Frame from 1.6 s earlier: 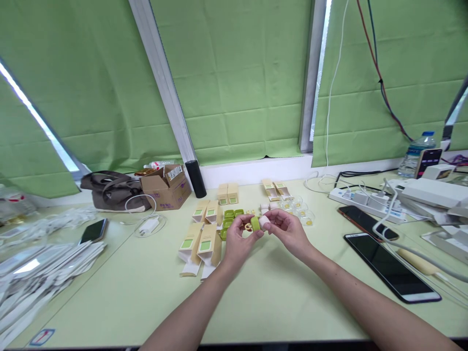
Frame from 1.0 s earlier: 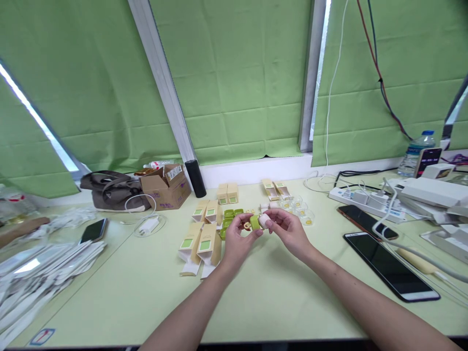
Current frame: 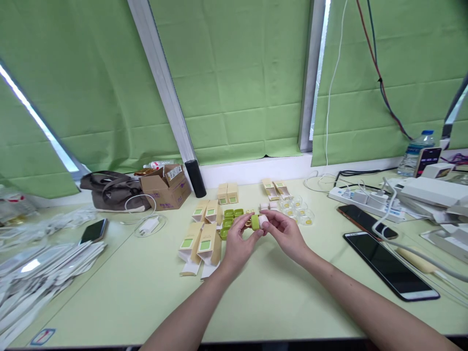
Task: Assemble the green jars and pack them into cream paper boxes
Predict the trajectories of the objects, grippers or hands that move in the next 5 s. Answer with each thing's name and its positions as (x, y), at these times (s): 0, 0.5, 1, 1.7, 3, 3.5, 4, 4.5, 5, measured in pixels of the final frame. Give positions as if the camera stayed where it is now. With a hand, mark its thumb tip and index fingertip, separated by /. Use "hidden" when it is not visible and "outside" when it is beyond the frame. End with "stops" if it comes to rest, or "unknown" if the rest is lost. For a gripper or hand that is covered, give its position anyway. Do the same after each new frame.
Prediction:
left hand: (263, 228)/(256, 214) (262, 229)/(256, 211) (262, 233)/(254, 212) (258, 224)/(261, 223) (264, 227)/(264, 227) (261, 227)/(262, 227) (260, 226)/(262, 225) (263, 229)/(265, 225) (257, 227)/(254, 214)
right hand: (263, 222)/(260, 214) (261, 224)/(263, 221) (260, 225)/(264, 223) (263, 231)/(259, 217) (261, 236)/(257, 218) (262, 235)/(256, 223) (262, 234)/(256, 222) (263, 234)/(258, 219) (260, 228)/(265, 210)

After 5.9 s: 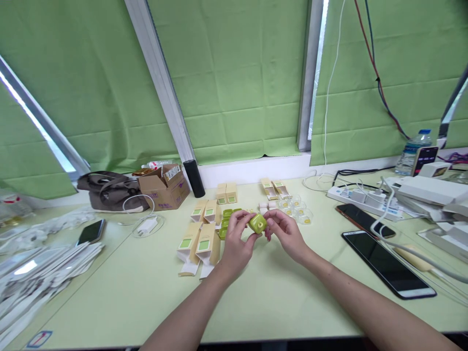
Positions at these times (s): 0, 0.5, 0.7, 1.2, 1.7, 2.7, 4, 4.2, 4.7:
green jar lid with gold ring: (258, 224) (254, 223) (247, 218) (244, 216) (242, 216) (238, 217) stops
small white insert: hidden hidden (254, 220) (251, 218) (249, 218) (244, 219) stops
clear jar with yellow label: (306, 217) (306, 217) (307, 218) (309, 218) (279, 218) (264, 220) (267, 213) (268, 212) (264, 218)
left hand: (257, 232)/(257, 216) (263, 230)/(254, 214) (254, 223)/(250, 215) (248, 219)/(247, 216) (245, 218)/(247, 220) (238, 216)/(244, 217) (241, 217)/(241, 215) stops
right hand: (267, 219)/(265, 222) (266, 222)/(260, 217) (280, 215)/(275, 213) (316, 217)/(312, 217) (279, 210)/(283, 216) (269, 215)/(259, 208) (277, 207)/(270, 212) (273, 214)/(271, 207) (267, 227)/(263, 214)

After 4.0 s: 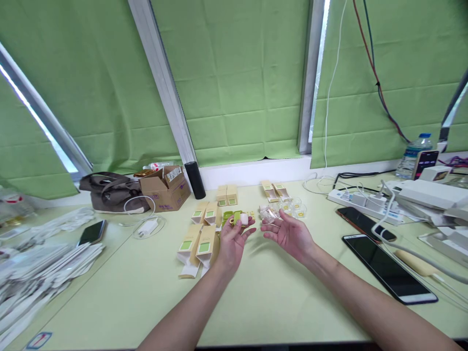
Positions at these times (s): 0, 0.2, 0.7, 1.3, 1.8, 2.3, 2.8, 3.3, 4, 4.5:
green jar lid with gold ring: (237, 217) (236, 218) (238, 218) (240, 218) (245, 219) (249, 224) (253, 223) (257, 221) stops
small white insert: (244, 219) (243, 219) (245, 219) (247, 219) (252, 221) (256, 226) hidden hidden hidden hidden
clear jar with yellow label: (268, 215) (268, 215) (264, 221) (262, 222) (261, 225) stops
left hand: (242, 220)/(241, 218) (242, 220)/(241, 217) (242, 221)/(239, 216) (244, 222)/(240, 213) (250, 225)/(245, 214) (254, 229)/(249, 216) (256, 231)/(249, 214) (262, 233)/(249, 218) (258, 228)/(251, 220) (257, 228)/(251, 219)
right hand: (278, 210)/(270, 215) (274, 217)/(272, 210) (267, 229)/(263, 217) (262, 233)/(261, 216) (260, 235)/(261, 219) (259, 236)/(260, 221) (259, 235)/(262, 220) (260, 234)/(268, 222) (263, 231)/(261, 215) (258, 238)/(262, 215)

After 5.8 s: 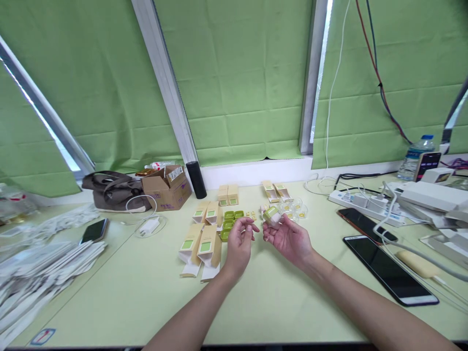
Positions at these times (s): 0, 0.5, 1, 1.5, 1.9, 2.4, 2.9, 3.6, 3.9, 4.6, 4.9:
green jar lid with gold ring: (271, 213) (262, 224) (255, 225) (264, 242) (265, 245) stops
clear jar with yellow label: (274, 218) (268, 229) (263, 229) (266, 252) (266, 255) stops
cream paper box: (270, 191) (270, 191) (270, 191) (270, 191) (267, 188) (263, 185) (241, 207) (262, 230) (260, 231) (265, 238) (258, 215)
left hand: (252, 224)/(253, 224) (262, 232)/(255, 216) (262, 233)/(255, 217) (266, 254)/(267, 238) (266, 258)/(270, 242) (249, 220)/(251, 218) (238, 213)/(237, 210) (250, 232)/(255, 219) (250, 233)/(253, 232) (255, 237)/(256, 224) (258, 232)/(248, 211)
right hand: (282, 214)/(270, 218) (261, 235)/(265, 218) (278, 218)/(277, 211) (283, 204)/(277, 205) (271, 202)/(273, 206) (273, 206)/(265, 204) (265, 251)/(256, 258) (271, 227)/(265, 209) (278, 231)/(270, 223) (276, 238)/(274, 220) (270, 229)/(273, 213)

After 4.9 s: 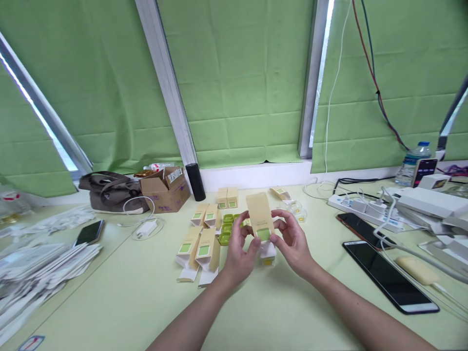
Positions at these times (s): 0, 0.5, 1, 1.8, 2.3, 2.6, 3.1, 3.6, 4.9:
left hand: (258, 237)/(248, 215) (253, 229)/(243, 216) (250, 231)/(252, 217) (256, 231)/(258, 222) (256, 232)/(259, 225) (257, 233)/(260, 224) (260, 251)/(260, 217) (259, 237)/(256, 217) (253, 231)/(252, 224)
right hand: (270, 234)/(273, 217) (268, 232)/(264, 222) (271, 233)/(264, 218) (268, 234)/(265, 217) (266, 231)/(264, 221) (266, 231)/(264, 220) (270, 227)/(267, 215) (270, 232)/(266, 214) (266, 240)/(262, 222)

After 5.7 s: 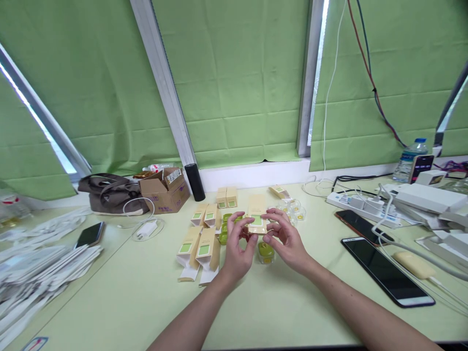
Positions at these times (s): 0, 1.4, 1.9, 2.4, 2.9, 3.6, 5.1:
green jar lid with gold ring: (265, 250) (265, 250) (265, 250) (265, 250) (266, 249) (282, 210) (270, 221)
clear jar with yellow label: (266, 259) (266, 259) (266, 259) (266, 259) (266, 258) (278, 217) (262, 227)
cream paper box: (257, 214) (256, 209) (248, 206) (238, 209) (242, 213) (265, 239) (265, 247)
left hand: (256, 233)/(254, 222) (256, 233)/(252, 217) (249, 227)/(242, 212) (241, 218)/(237, 211) (245, 224)/(237, 214) (259, 251)/(260, 233) (259, 237)/(257, 225)
right hand: (264, 235)/(262, 219) (266, 232)/(263, 212) (271, 242)/(272, 208) (269, 236)/(262, 231) (270, 263)/(258, 239) (279, 215)/(279, 206) (269, 228)/(265, 214)

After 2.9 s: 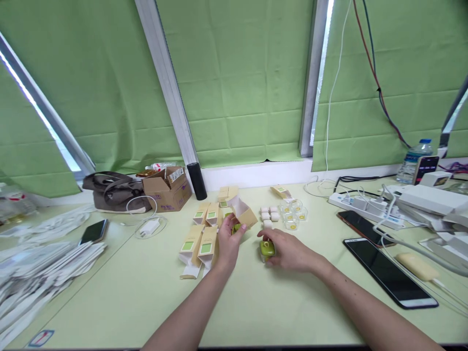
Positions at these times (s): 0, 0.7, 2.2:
green jar lid with gold ring: (268, 248) (284, 209) (271, 220)
clear jar with yellow label: (268, 257) (279, 216) (264, 226)
cream paper box: (244, 212) (266, 238) (266, 246)
left hand: (247, 223)/(239, 213) (261, 250)/(261, 232) (260, 236)/(258, 224)
right hand: (271, 262)/(259, 238) (280, 214)/(281, 205) (271, 228)/(267, 213)

